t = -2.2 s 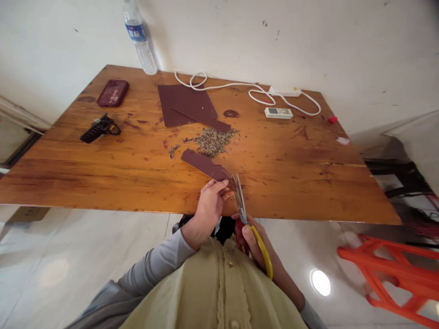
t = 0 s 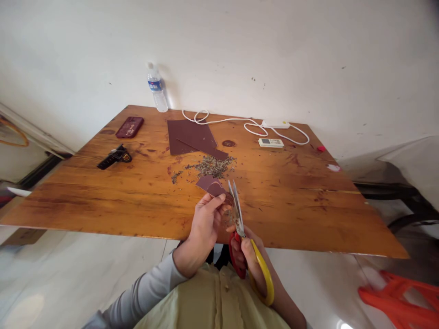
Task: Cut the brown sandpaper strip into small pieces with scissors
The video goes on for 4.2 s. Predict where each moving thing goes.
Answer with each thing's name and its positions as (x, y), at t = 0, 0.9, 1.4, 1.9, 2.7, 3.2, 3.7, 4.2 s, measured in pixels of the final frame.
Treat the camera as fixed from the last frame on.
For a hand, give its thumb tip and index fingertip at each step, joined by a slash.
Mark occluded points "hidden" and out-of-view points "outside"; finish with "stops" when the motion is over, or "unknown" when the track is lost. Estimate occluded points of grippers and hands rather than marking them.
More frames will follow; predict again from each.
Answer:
left hand: (230, 195)/(220, 197) (230, 196)/(220, 199) (230, 196)/(220, 199) (232, 198)/(224, 201) (234, 200)/(225, 205) (233, 197)/(225, 200) (230, 193)/(216, 200) (227, 193)/(216, 201)

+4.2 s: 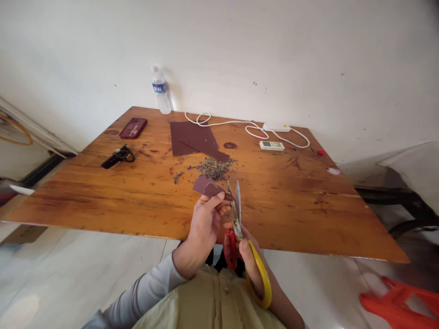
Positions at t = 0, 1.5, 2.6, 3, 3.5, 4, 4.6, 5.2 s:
right hand: (241, 237)/(227, 241) (239, 233)/(226, 231) stops

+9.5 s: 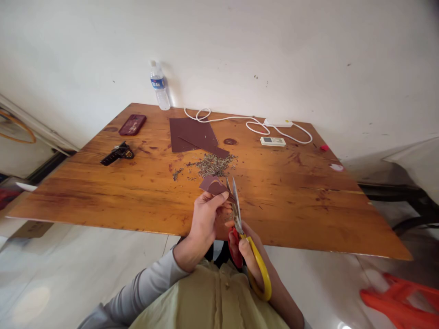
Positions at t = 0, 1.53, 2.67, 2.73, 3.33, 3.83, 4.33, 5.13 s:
scissors with red and yellow handles: (239, 229) (241, 218) (228, 251) (227, 252) (226, 249) (227, 249) (228, 252) (232, 255)
brown sandpaper strip: (215, 186) (213, 172) (191, 193) (191, 193) (190, 196) (189, 200) (190, 201) (193, 201)
left hand: (231, 192)/(220, 201) (231, 178)/(220, 185) (216, 200)/(205, 209) (215, 201)/(205, 210) (217, 203)/(206, 213) (218, 207)/(207, 216) (217, 206)/(206, 216) (218, 209)/(206, 219)
right hand: (239, 236)/(224, 227) (238, 224)/(227, 219) (229, 258)/(218, 268) (229, 259)/(217, 267) (222, 257)/(218, 263) (225, 258)/(215, 258) (230, 262)/(217, 262) (238, 263)/(222, 271)

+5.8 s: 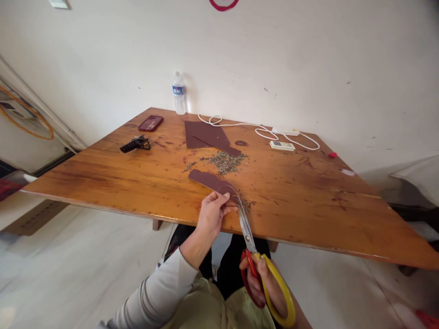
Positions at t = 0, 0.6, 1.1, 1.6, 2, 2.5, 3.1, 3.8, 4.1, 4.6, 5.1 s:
scissors with red and yellow handles: (251, 248) (257, 249) (261, 250) (260, 252) (262, 253) (269, 254) (264, 253) (250, 254) (249, 252) stops
brown sandpaper strip: (213, 183) (219, 181) (226, 182) (227, 183) (228, 182) (232, 184) (227, 181) (225, 180) (224, 180) (218, 181) (216, 182)
left hand: (236, 192)/(222, 203) (235, 189)/(223, 202) (235, 191)/(229, 201) (236, 191)/(230, 201) (237, 192)/(230, 201) (239, 195)/(230, 203) (237, 192)/(228, 200) (241, 191)/(230, 202) (242, 192)/(231, 202) (241, 191)/(229, 203) (240, 193)/(228, 204)
right hand: (258, 256)/(241, 269) (262, 255)/(250, 272) (266, 257)/(259, 275) (264, 259)/(254, 274) (265, 260)/(258, 275) (271, 261)/(270, 280) (264, 269)/(257, 268) (252, 267)/(235, 266) (250, 260)/(235, 266) stops

